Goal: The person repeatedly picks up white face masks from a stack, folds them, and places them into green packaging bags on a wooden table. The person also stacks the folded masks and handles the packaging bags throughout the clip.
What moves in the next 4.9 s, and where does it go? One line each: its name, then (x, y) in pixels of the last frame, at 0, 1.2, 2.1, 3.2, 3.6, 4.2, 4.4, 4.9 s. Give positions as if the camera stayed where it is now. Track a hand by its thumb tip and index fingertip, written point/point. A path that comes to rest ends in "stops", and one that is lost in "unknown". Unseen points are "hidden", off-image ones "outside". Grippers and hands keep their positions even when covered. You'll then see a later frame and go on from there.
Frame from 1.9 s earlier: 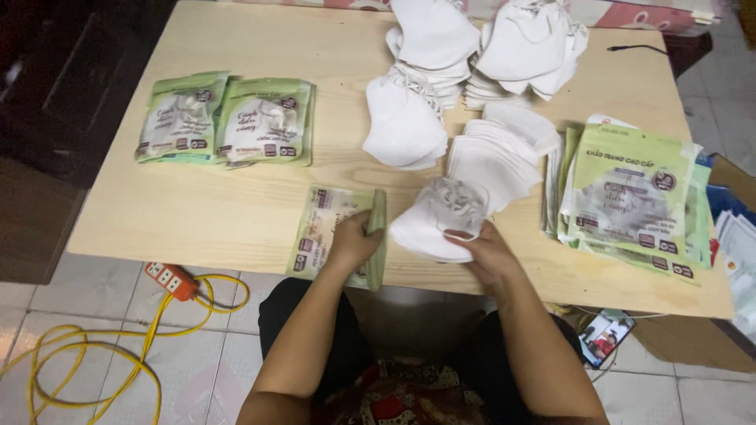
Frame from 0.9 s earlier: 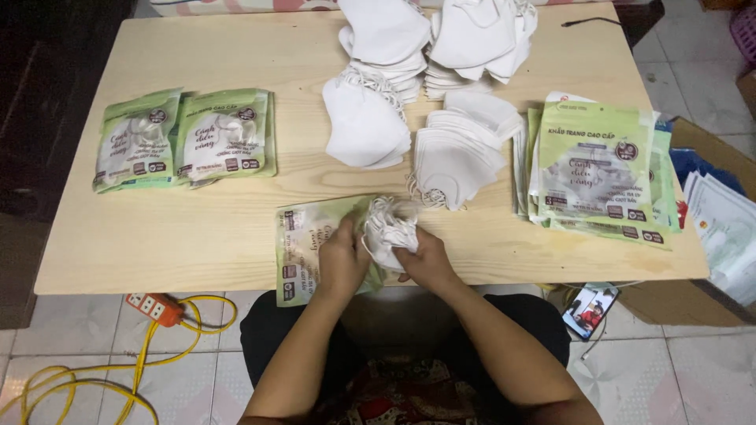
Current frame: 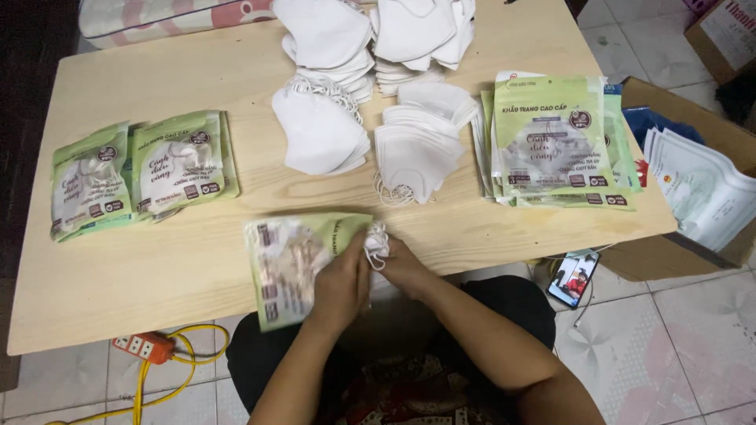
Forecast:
green mask packaging bag: (307, 267) (367, 266) (341, 255) (348, 261) (344, 263) (299, 252) (273, 259) (329, 263)
folded bundle of white masks: (364, 249) (355, 266) hidden hidden hidden hidden hidden hidden
left hand: (367, 256)/(367, 228) (315, 262)/(259, 225) (370, 299)/(368, 265) (352, 285)/(312, 245) (319, 282)/(288, 258) (278, 285)/(240, 264) (319, 299)/(331, 275) (377, 273)/(355, 238)
right hand: (355, 265)/(351, 256) (378, 247)/(374, 240) (350, 255)/(334, 244) (384, 260)/(378, 233) (391, 255)/(389, 225) (356, 275)/(347, 244) (376, 233)/(357, 227) (377, 246)/(389, 218)

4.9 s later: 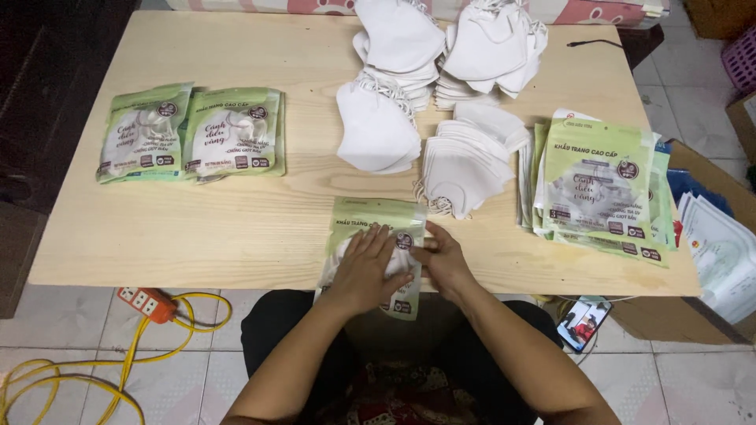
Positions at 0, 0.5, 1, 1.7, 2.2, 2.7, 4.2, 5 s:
green mask packaging bag: (374, 256) (361, 262) (210, 217) (129, 137) (129, 130) (143, 133) stops
small stack of white masks: hidden hidden hidden hidden hidden (449, 186) (407, 222) (405, 223)
white face mask: hidden hidden hidden hidden hidden hidden (460, 172) (457, 190)
left hand: (412, 276)/(394, 238) (366, 347)/(351, 253) (210, 270)/(188, 233) (129, 188)/(141, 147) (151, 181)/(158, 139) (403, 234)/(414, 212) (389, 209)/(401, 206) (383, 203)/(394, 197)
right hand: (410, 250)/(424, 226) (392, 264)/(395, 251) (360, 251)/(354, 239) (379, 272)/(375, 263) (418, 251)/(421, 238) (473, 194)/(478, 174) (438, 201)/(446, 186) (471, 196)/(478, 185)

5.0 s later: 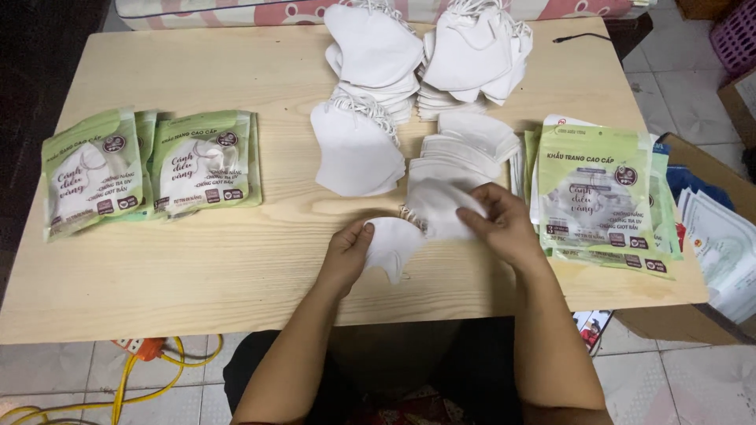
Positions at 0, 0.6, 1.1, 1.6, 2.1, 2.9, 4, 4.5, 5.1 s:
white face mask: (445, 209) (405, 252) hidden hidden hidden hidden hidden hidden hidden
white face mask: hidden (448, 194) (448, 194) (448, 194) (456, 194) (403, 248) hidden hidden hidden
right hand: (461, 214)/(468, 202) (414, 241)/(412, 233) (453, 194)/(460, 172) (468, 184)/(471, 183) (481, 184)/(483, 182) (422, 233)/(419, 220) (410, 235)/(413, 226) (428, 214)/(436, 198) (465, 193)/(470, 186)

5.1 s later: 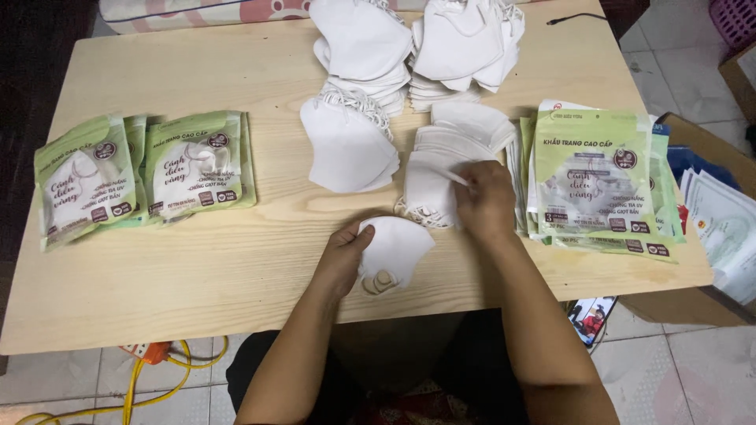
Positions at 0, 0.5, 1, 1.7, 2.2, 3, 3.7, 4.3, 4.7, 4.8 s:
white face mask: (436, 184) (426, 217) (400, 240) hidden hidden hidden hidden hidden hidden hidden
white face mask: hidden hidden (447, 180) (447, 180) (447, 180) (447, 180) (447, 180) (427, 188) (435, 206) (426, 233)
left hand: (375, 227)/(382, 217) (365, 222)/(374, 214) (360, 219)/(370, 212) (370, 222)/(386, 226) (374, 226)/(389, 232) (378, 230)/(394, 234) (389, 236)/(399, 234) (374, 231)/(382, 203) (377, 233)/(387, 225) (370, 218)/(385, 220)
right hand: (458, 183)/(462, 176) (445, 207)/(446, 186) (419, 222)/(418, 205) (403, 233)/(404, 215) (392, 237)/(392, 219) (395, 231)/(388, 220) (398, 219)/(396, 209) (445, 175)/(447, 172) (462, 184)/(466, 177) (444, 211)/(445, 199)

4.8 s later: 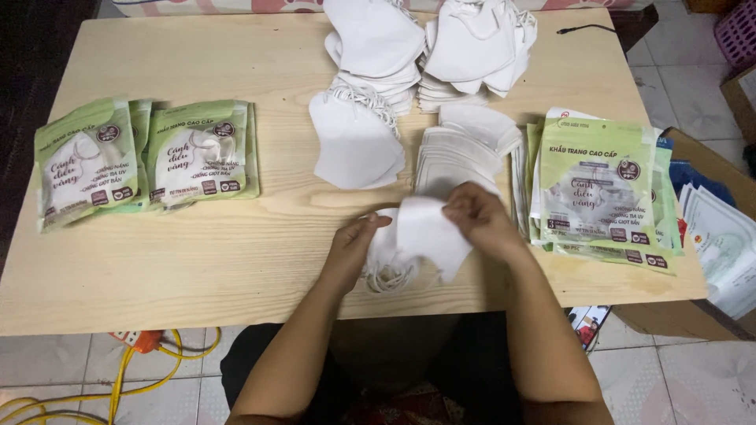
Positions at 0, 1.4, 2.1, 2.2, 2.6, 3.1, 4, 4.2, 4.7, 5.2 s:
small stack of white masks: (390, 251) (395, 251) (396, 242) (399, 242) (399, 248) stops
white face mask: hidden (437, 203) (400, 236) hidden hidden hidden hidden hidden hidden hidden
white face mask: hidden hidden (455, 181) (455, 181) (455, 181) (462, 182) (408, 243) (410, 241) hidden hidden
right hand: (448, 213)/(451, 202) (476, 195)/(475, 184) (426, 216)/(426, 208) (442, 205)/(449, 188) (471, 195)/(481, 175) (504, 173)/(505, 166) (431, 226)/(430, 223) (429, 226)/(430, 223) (470, 196)/(482, 177) (489, 184)/(500, 179)

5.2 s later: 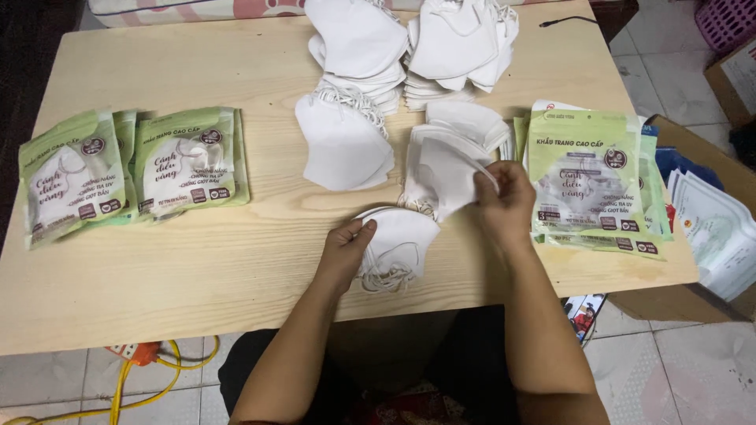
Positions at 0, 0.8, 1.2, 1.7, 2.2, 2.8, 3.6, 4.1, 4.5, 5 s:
white face mask: (449, 176) (398, 238) hidden hidden hidden hidden hidden hidden hidden hidden
white face mask: hidden (434, 177) (434, 177) (432, 178) (410, 226) hidden hidden hidden hidden hidden
right hand: (477, 178)/(487, 172) (418, 221)/(424, 214) (451, 187)/(463, 169) (462, 174)/(469, 170) (432, 209)/(435, 201) (452, 185)/(465, 167) (457, 187)/(466, 181) (469, 173)/(468, 166) (461, 184)/(468, 169) (479, 170)/(485, 167)

